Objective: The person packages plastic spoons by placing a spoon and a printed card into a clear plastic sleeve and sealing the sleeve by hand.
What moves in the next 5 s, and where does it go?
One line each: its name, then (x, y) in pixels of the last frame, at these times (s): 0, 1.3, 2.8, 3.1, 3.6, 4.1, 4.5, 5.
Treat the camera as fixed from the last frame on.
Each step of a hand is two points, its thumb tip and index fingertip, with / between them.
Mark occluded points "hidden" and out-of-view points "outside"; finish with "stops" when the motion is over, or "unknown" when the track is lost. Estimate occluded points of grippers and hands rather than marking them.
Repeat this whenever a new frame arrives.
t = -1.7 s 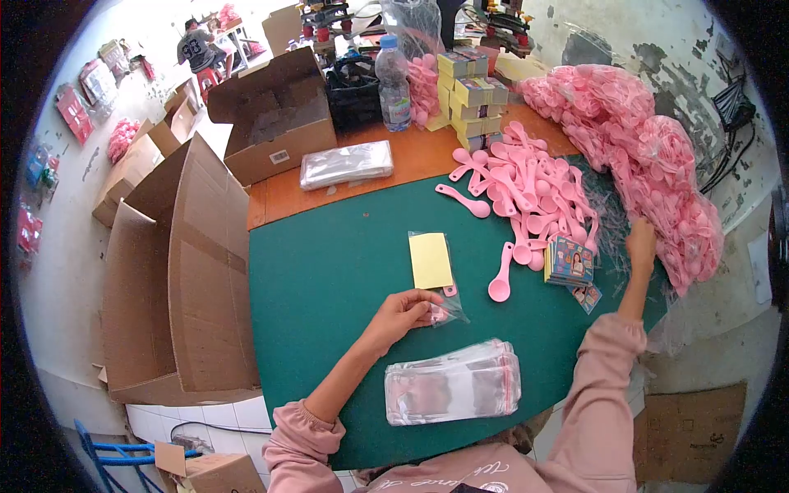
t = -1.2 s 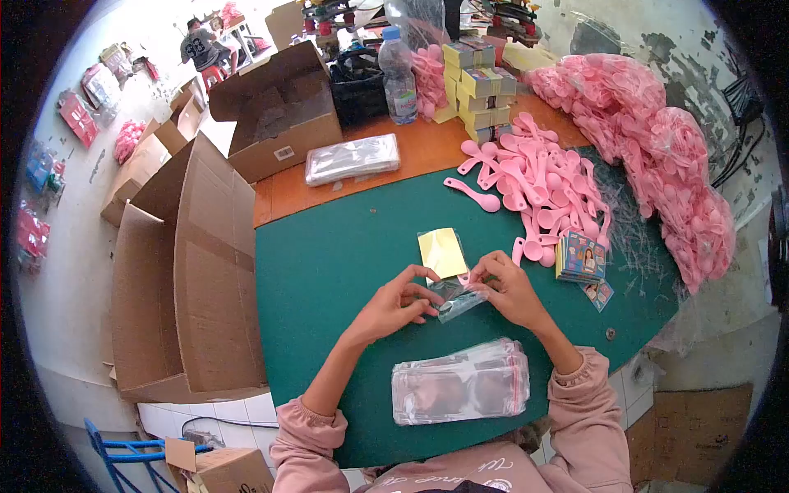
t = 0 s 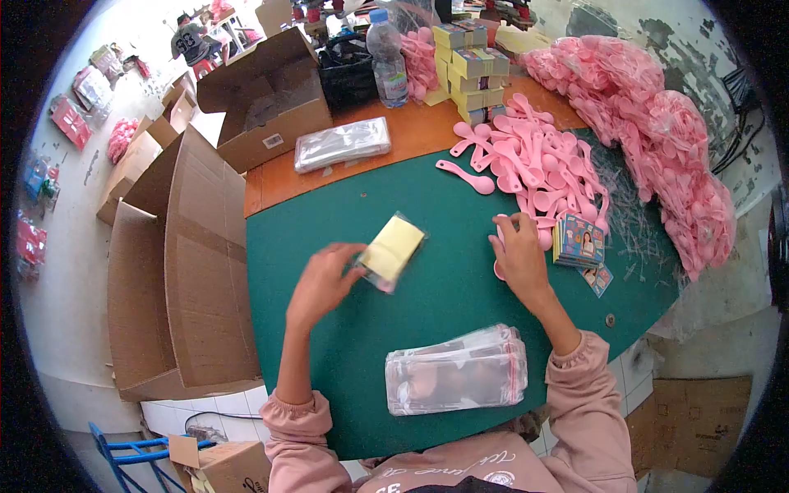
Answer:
sleeved pink spoon with yellow-backed card: (391, 251) (376, 243) stops
pink plastic spoon: (499, 251) (491, 248) (404, 297) (390, 299) (389, 300) (400, 309) (405, 309) (412, 321)
clear plastic sleeve: (456, 371) (431, 307) (422, 294) (431, 285) (435, 281) (435, 287) (436, 290) (444, 299)
printed card with yellow back: (581, 240) (581, 240) (581, 240) (576, 238) (586, 231) (490, 243) (483, 265) (467, 289)
left hand: (363, 270)/(364, 250) (452, 281)/(447, 266) (437, 257)/(453, 269) (430, 255)/(444, 267) (433, 253)/(447, 262) (443, 254)/(453, 266) (445, 256)/(449, 269) (459, 279)/(464, 265)
right hand: (496, 237)/(499, 215) (526, 223)/(530, 213) (467, 298)/(452, 275) (581, 223)/(595, 213) (586, 219)/(594, 211) (491, 236)/(498, 227) (482, 260)/(487, 247) (479, 278)/(479, 262)

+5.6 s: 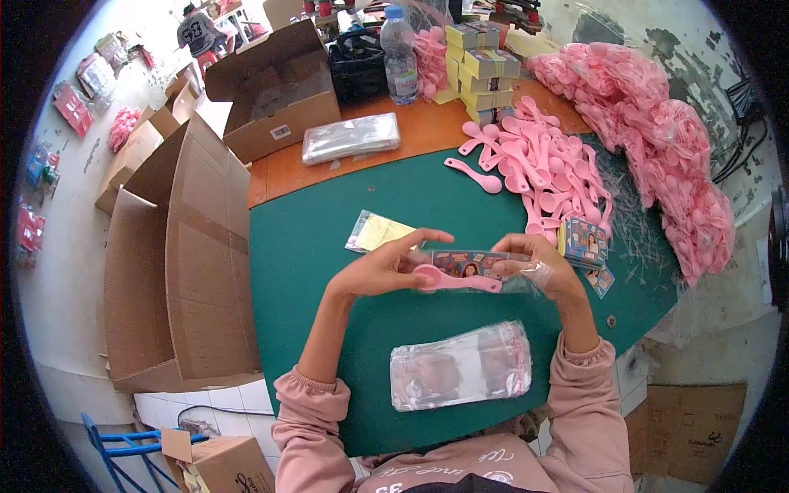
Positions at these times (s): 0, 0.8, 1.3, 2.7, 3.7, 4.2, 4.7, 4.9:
pink plastic spoon: (454, 281) hidden hidden (462, 256) (474, 257) (473, 257) (409, 247) (384, 242)
clear plastic sleeve: (475, 272) (465, 236) (463, 241) (454, 247) (457, 235) (457, 235) (379, 217) (379, 218)
printed card with yellow back: (469, 265) (467, 215) (464, 226) (454, 224) (456, 230) (456, 229) (379, 210) (379, 212)
pink plastic spoon: (533, 219) (533, 219) (533, 219) (533, 219) (533, 219) (533, 219) (523, 221) (523, 234)
left hand: (436, 287)/(449, 236) (443, 268)/(430, 236) (443, 270)/(430, 238) (456, 274)/(435, 234) (449, 265)/(441, 267) (451, 266)/(443, 258) (443, 279)/(428, 256) (495, 342)/(492, 324)
right hand: (492, 270)/(497, 263) (462, 284)/(462, 268) (452, 298)/(457, 289) (475, 266)/(473, 254) (485, 251)/(487, 252) (483, 249)/(483, 246) (520, 215)/(528, 201) (520, 231)/(522, 207)

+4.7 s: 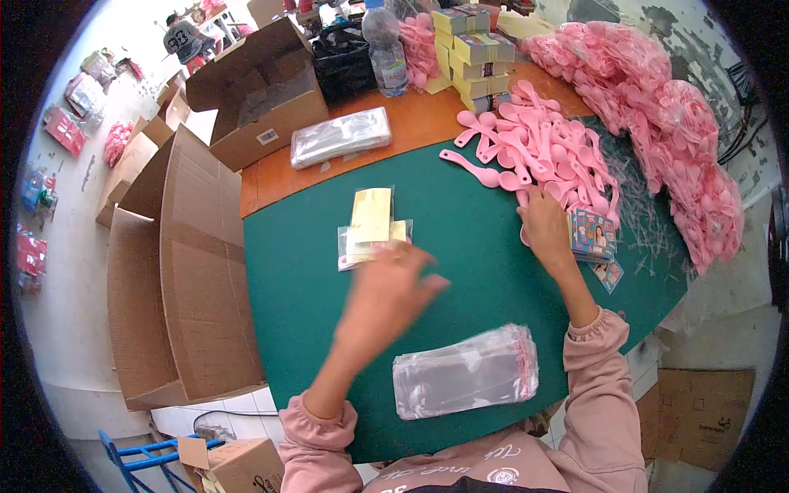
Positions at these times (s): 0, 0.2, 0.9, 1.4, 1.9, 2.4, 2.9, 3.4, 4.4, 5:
pink plastic spoon: (405, 251) (377, 248) stops
pink plastic spoon: (525, 216) (526, 230) (516, 316) (515, 243) (496, 260) (496, 255) (439, 287) (435, 289) (445, 311) (464, 295)
clear plastic sleeve: (465, 373) (470, 373) (482, 364) (464, 310) (460, 307) (462, 296) (459, 266) (460, 269) (465, 299) (478, 284)
printed card with yellow back: (594, 234) (594, 234) (594, 234) (594, 234) (594, 234) (594, 234) (594, 234) (598, 235) (496, 282) (478, 276)
left hand: (441, 286)/(424, 262) (499, 347)/(496, 328) (487, 342)/(485, 330) (469, 284)/(467, 273) (476, 274)/(479, 259) (470, 258)/(478, 276) (459, 222)/(479, 240) (460, 235)/(475, 246) (486, 267)/(491, 258) (449, 289)/(465, 258)
right hand: (522, 209)/(530, 193) (523, 226)/(524, 200) (515, 295)/(524, 284) (539, 225)/(554, 210) (516, 236)/(531, 219) (520, 226)/(535, 216) (536, 246)/(516, 232) (604, 231)/(616, 219) (507, 275)/(504, 261) (508, 277)/(503, 264)

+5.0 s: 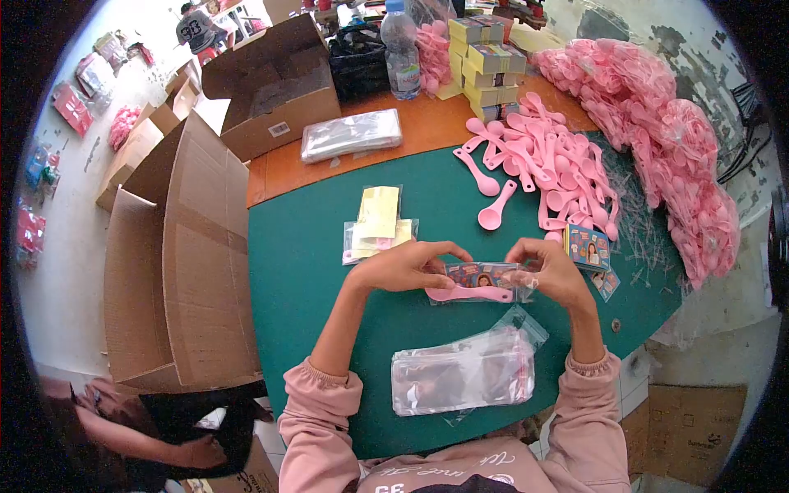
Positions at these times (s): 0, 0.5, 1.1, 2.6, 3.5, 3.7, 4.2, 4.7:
pink plastic spoon: (467, 293) (487, 245) (474, 280) (467, 262) (469, 261) (469, 261) (486, 257) (472, 270)
clear plastic sleeve: (481, 283) (487, 244) (464, 267) (460, 244) (462, 249) (462, 248) (473, 246) (462, 240)
printed card with yellow back: (481, 276) (475, 234) (455, 247) (462, 228) (462, 226) (463, 227) (470, 227) (462, 234)
left hand: (453, 287)/(470, 258) (446, 267)/(442, 246) (447, 277)/(421, 242) (445, 275)/(441, 246) (443, 277)/(454, 273) (445, 278)/(457, 275) (440, 266)/(447, 260) (448, 278)/(442, 273)
right hand: (510, 278)/(505, 266) (495, 256)/(499, 234) (468, 268)/(470, 236) (480, 301)/(488, 291) (563, 272)/(557, 264) (629, 194)/(632, 179) (492, 267)/(495, 257) (485, 273)/(485, 272)

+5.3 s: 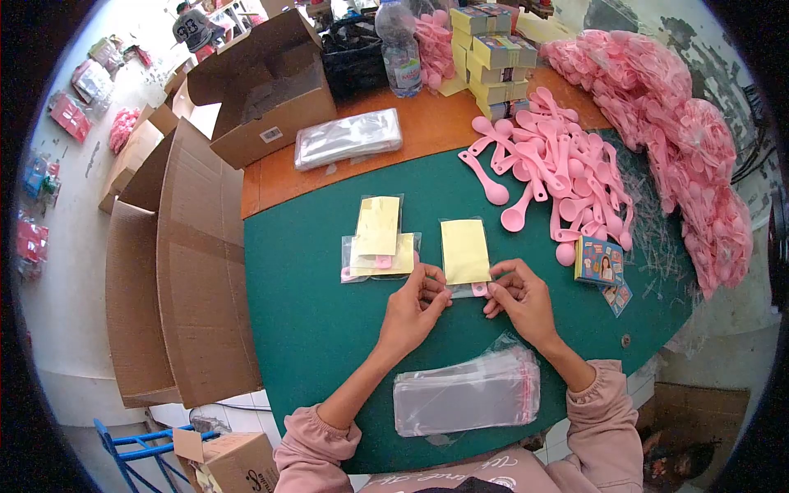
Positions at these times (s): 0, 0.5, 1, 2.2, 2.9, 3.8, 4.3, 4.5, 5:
pink plastic spoon: (478, 290) (465, 289) (417, 258) stops
clear plastic sleeve: (466, 256) (452, 256) (407, 226) stops
printed card with yellow back: (466, 250) (451, 250) (405, 220) stops
pink plastic spoon: (519, 208) (519, 208) (516, 238) (488, 285) (427, 317) (435, 328) (437, 333) (436, 341) (475, 313)
clear plastic sleeve: (469, 388) (469, 388) (472, 388) (456, 319) (455, 291) (457, 315) (459, 323) (460, 333) (489, 308)
printed card with yellow back: (600, 261) (600, 261) (600, 261) (600, 261) (604, 259) (511, 294) (512, 300) (487, 321) (488, 296)
left hand: (448, 294)/(439, 281) (438, 297)/(441, 260) (489, 354)/(478, 337) (466, 293)/(473, 298) (456, 257)/(475, 266) (474, 282)/(477, 292) (479, 292)/(479, 301) (485, 305)/(489, 296) (457, 328)/(476, 280)
right hand: (492, 287)/(493, 276) (507, 269)/(500, 248) (528, 235)/(526, 223) (510, 260)/(525, 247) (615, 257)/(629, 246) (527, 277)/(535, 272) (523, 281)/(532, 274) (503, 309)/(510, 294) (516, 298)/(533, 290)

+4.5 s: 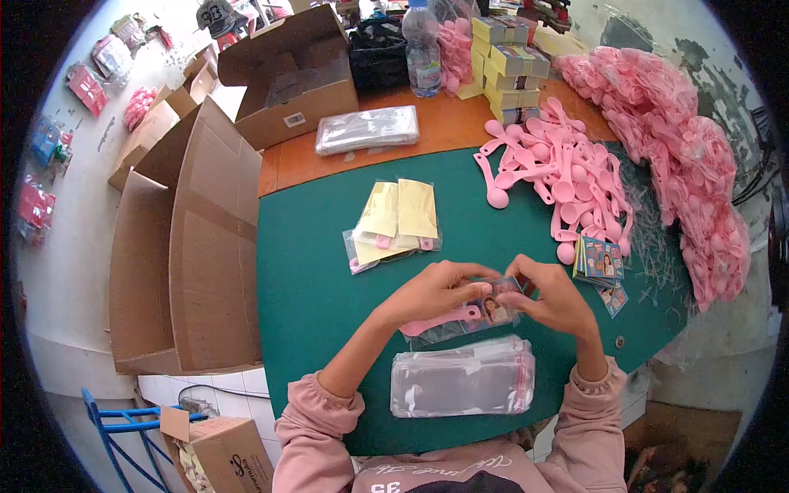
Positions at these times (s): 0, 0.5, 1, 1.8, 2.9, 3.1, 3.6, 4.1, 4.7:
pink plastic spoon: (439, 320) (477, 295) (501, 240) hidden (466, 278) (474, 271) (474, 279) (473, 274) (433, 252)
clear plastic sleeve: (462, 313) (490, 290) (518, 244) (455, 245) (459, 252) (466, 262) (464, 250) (461, 245) (450, 239)
printed card with yellow back: (488, 307) (489, 284) (504, 228) (457, 230) (460, 240) (465, 237) (464, 244) (461, 238) (452, 233)
left hand: (488, 289)/(492, 283) (460, 307)/(480, 264) (455, 264)/(451, 233) (445, 291)/(433, 247) (441, 287)/(463, 283) (429, 277)/(439, 263) (451, 285)/(446, 277) (447, 281)/(438, 276) (465, 282)/(467, 241)
right hand: (505, 292)/(511, 280) (517, 284)/(533, 278) (528, 240)/(532, 228) (453, 302)/(456, 287) (483, 288)/(475, 271) (487, 282)/(487, 273) (489, 271)/(490, 276) (490, 270)/(494, 266) (475, 179)/(483, 166)

